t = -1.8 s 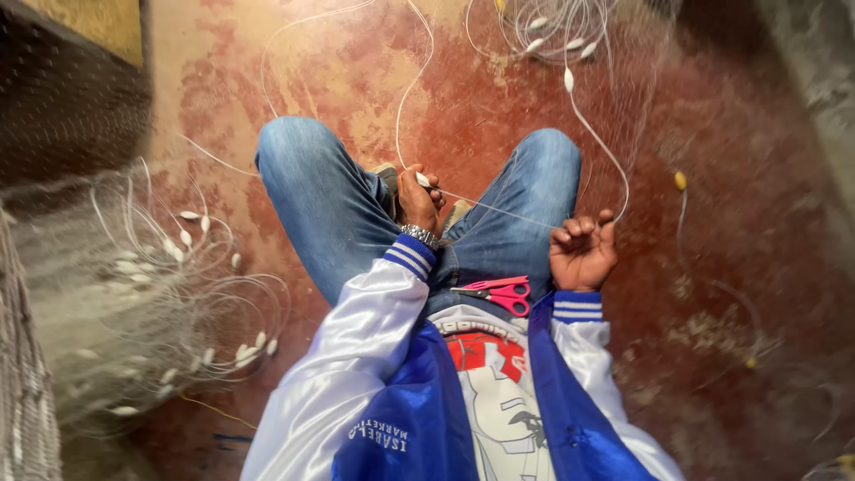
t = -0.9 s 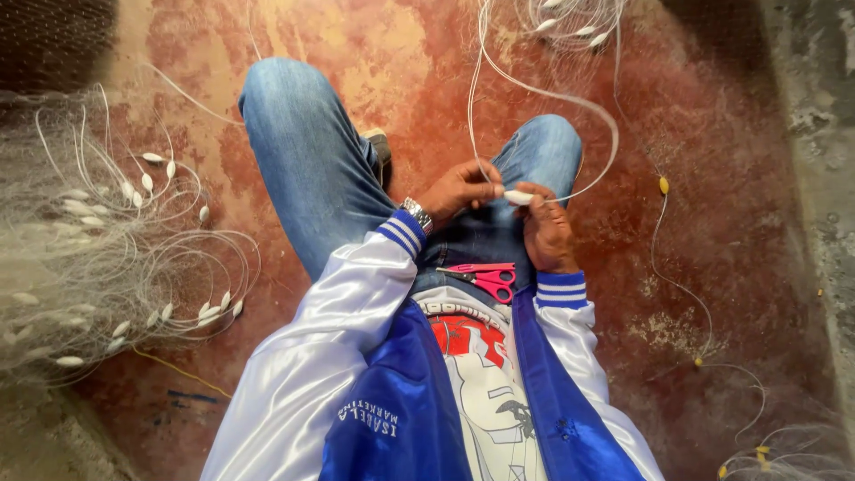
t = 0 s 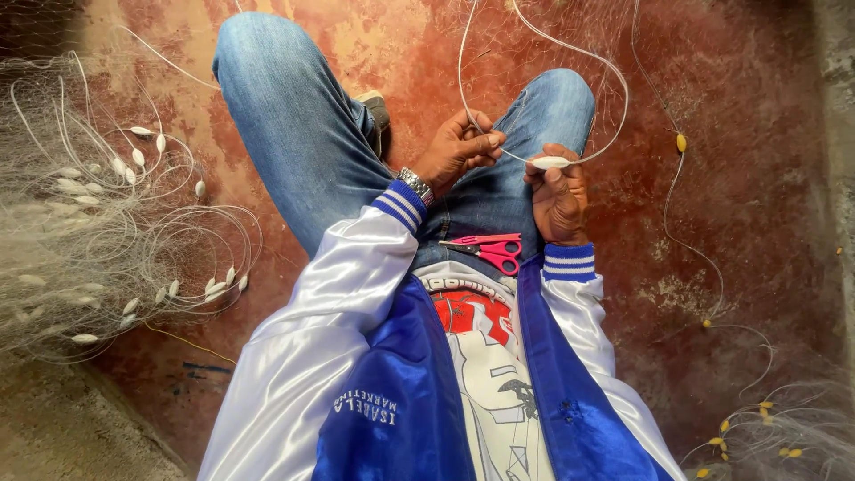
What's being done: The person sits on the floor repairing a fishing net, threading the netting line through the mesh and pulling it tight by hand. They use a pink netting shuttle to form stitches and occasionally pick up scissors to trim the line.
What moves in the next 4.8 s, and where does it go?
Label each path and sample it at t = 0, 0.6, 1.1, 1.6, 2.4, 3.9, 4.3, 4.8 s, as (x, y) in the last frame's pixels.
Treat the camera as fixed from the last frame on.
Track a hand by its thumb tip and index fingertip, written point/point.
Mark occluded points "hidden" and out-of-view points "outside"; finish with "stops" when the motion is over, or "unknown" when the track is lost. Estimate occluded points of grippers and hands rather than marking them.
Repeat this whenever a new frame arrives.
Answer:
fishing net with white line and floats: (615, 73) (615, 98) (627, 86) (628, 89) (632, 90) (551, 81) (595, 81) (606, 108)
left hand: (497, 139)/(489, 125) (493, 129)/(479, 121) (473, 108)/(470, 110) (461, 118)/(457, 109) (464, 121)/(462, 108) (514, 160)/(523, 157) (461, 97)/(473, 101) (442, 93)/(453, 110)
right hand: (554, 169)/(549, 148) (593, 165)/(564, 174) (610, 162)/(576, 183) (612, 161)/(577, 181) (614, 163)/(579, 179) (544, 164)/(532, 146) (589, 157)/(565, 165) (606, 161)/(587, 170)

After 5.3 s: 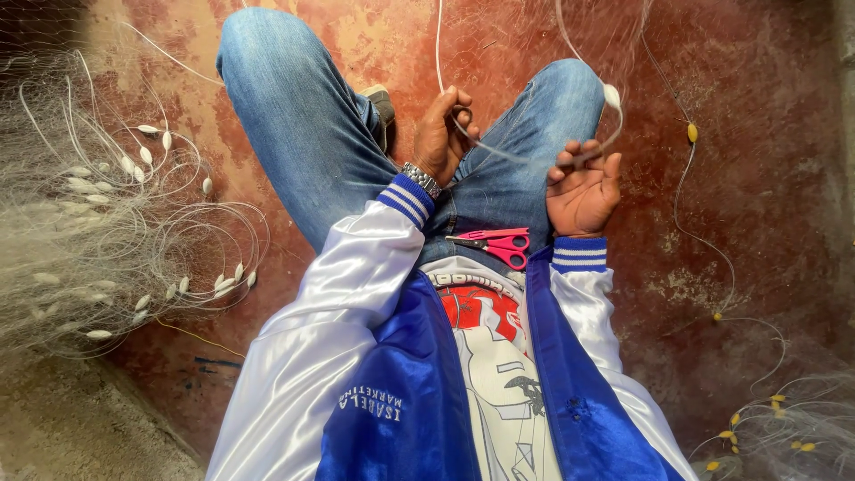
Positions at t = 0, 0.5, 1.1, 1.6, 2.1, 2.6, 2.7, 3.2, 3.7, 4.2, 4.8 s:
fishing net with white line and floats: (612, 96) (583, 55) (613, 101) (612, 105) (590, 64) (604, 74) (618, 98) (620, 109) (619, 111) (561, 46) (578, 59)
left hand: (452, 89)/(467, 100) (488, 109)/(500, 106) (451, 91)/(472, 93) (448, 90)/(469, 95) (494, 116)/(512, 113) (468, 104)/(480, 99) (447, 103)/(457, 97) (434, 100)/(445, 94) (429, 95)/(442, 92) (501, 122)/(511, 123) (464, 105)/(469, 100)
right hand: (617, 157)/(589, 146) (561, 167)/(543, 148) (614, 157)/(595, 165) (615, 158)/(598, 163) (609, 158)/(582, 141) (600, 157)/(578, 163) (606, 157)/(584, 163) (613, 157)/(594, 165) (616, 157)/(597, 162) (607, 156)/(583, 134) (612, 157)/(594, 161)

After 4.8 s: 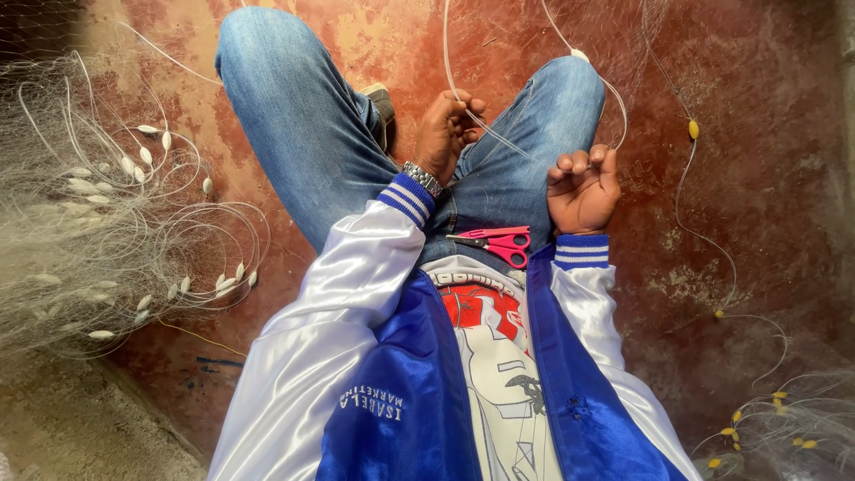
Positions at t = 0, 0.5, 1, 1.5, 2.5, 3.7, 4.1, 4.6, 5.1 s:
fishing net with white line and floats: (580, 56) (572, 54) (568, 52) (541, 23) outside (668, 75) (686, 94) (664, 54) outside
left hand: (465, 103)/(469, 98) (447, 90)/(452, 90) (453, 91)/(466, 89) (498, 117)/(509, 109) (504, 101)/(507, 120) (433, 106)/(432, 120) (425, 103)/(431, 114) (432, 115)/(427, 124) (422, 99)/(427, 104)
right hand: (614, 155)/(596, 159) (617, 154)/(601, 162) (624, 157)/(601, 156) (614, 154)/(586, 131) (563, 149)/(535, 146) (684, 236)/(663, 246) (681, 229)/(661, 237) (641, 188)/(623, 185) (666, 95)/(666, 60)

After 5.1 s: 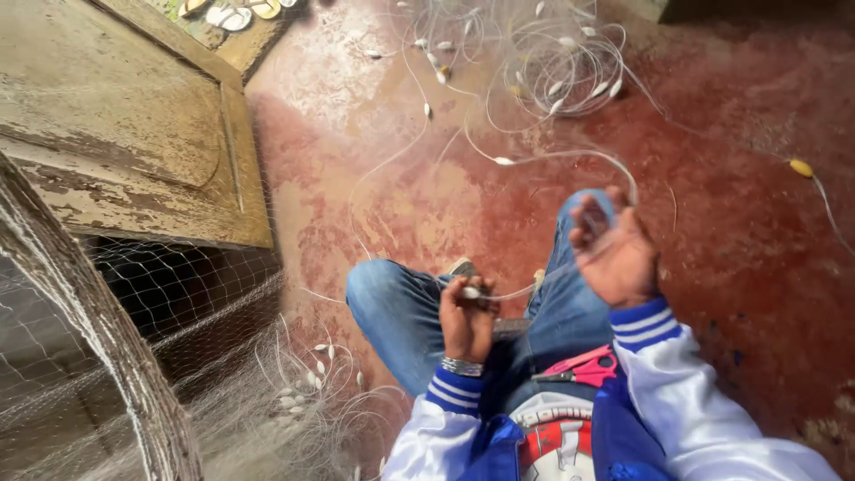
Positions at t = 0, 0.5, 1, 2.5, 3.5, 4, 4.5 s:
fishing net with white line and floats: (534, 94) (577, 48) (589, 34) (494, 61) (474, 79) (459, 89) (471, 99)
left hand: (459, 280)/(465, 281) (487, 137)/(491, 137) (506, 62)/(565, 52) (385, 98)/(421, 82) (379, 116)/(396, 119) (373, 130)/(382, 139) (388, 128)/(401, 133)
right hand: (630, 212)/(614, 191) (731, 308)/(667, 284) (716, 324)/(713, 326) (609, 275)/(603, 278) (613, 274)/(610, 283) (615, 274)/(613, 283) (616, 248)/(603, 243)

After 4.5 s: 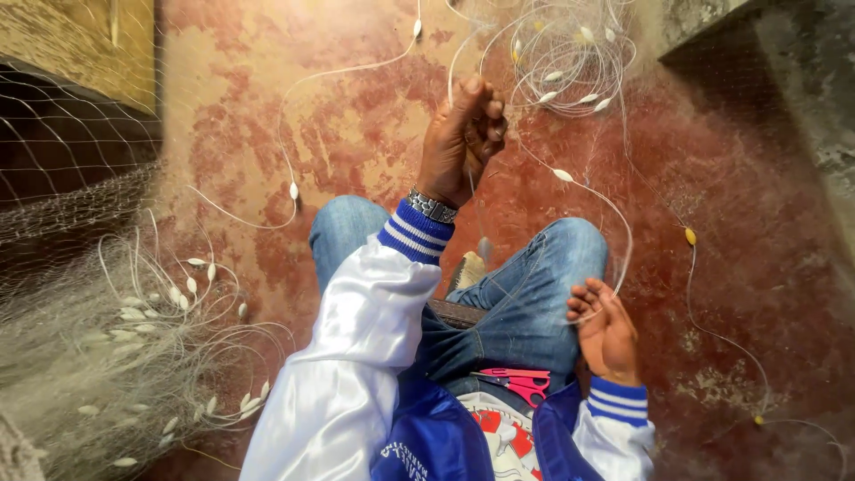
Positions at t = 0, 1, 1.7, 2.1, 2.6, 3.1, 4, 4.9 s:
fishing net with white line and floats: (561, 87) (557, 101) (542, 77) (533, 76) (536, 67) (538, 73) (540, 87) (531, 88)
pink-handled scissors: (521, 386) (497, 379) (492, 373) (509, 366) (529, 337) (612, 281) (622, 195) (616, 196)
left hand: (476, 83)/(485, 96) (459, 69)/(484, 82) (458, 61)/(480, 82) (471, 75)/(483, 90) (501, 96)/(480, 96) (542, 123)/(502, 118) (558, 153)/(517, 138) (543, 132)/(514, 126)
right hand: (604, 295)/(590, 283) (522, 397)/(506, 374) (505, 372)/(498, 366) (516, 365)/(507, 362) (528, 342)/(522, 335) (609, 267)/(601, 257) (590, 180)/(596, 173) (589, 177)/(594, 176)

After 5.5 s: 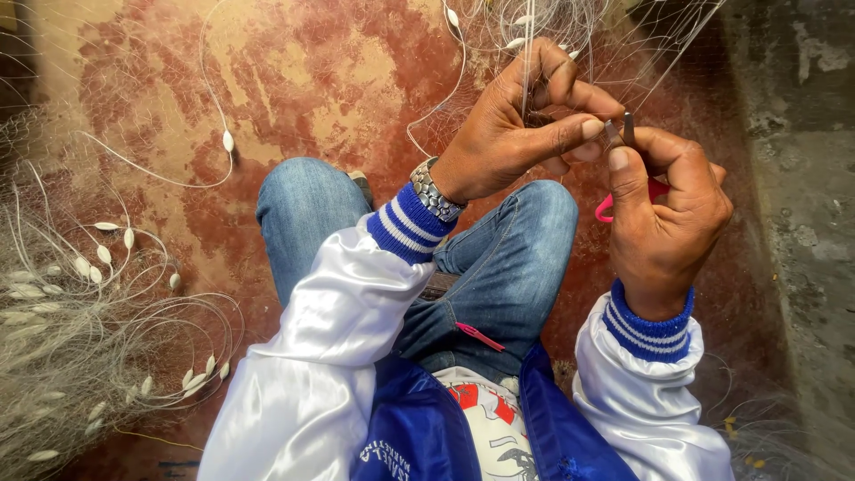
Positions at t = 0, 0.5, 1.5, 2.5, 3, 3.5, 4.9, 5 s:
fishing net with white line and floats: (574, 37) (574, 38) (573, 42) (569, 45) (553, 121) hidden (579, 94) (580, 87)
pink-handled scissors: (635, 180) (636, 178) (636, 167) (596, 210) (530, 287) (483, 362) (509, 372) (509, 372)
pink netting shuttle: (481, 337) (481, 337) (481, 337) (481, 337) (481, 337) (481, 337) (536, 306) (549, 297)
left hand: (595, 126)/(554, 103) (597, 134)/(559, 104) (594, 132)/(559, 103) (563, 94)/(533, 88) (543, 92)/(549, 90) unknown
right hand: (623, 151)/(630, 141) (620, 149)/(630, 132) (627, 148)/(626, 141) (624, 160)/(610, 152) (529, 292)/(527, 284) (486, 357)/(485, 350) (537, 313)/(539, 298) (550, 304)/(552, 293)

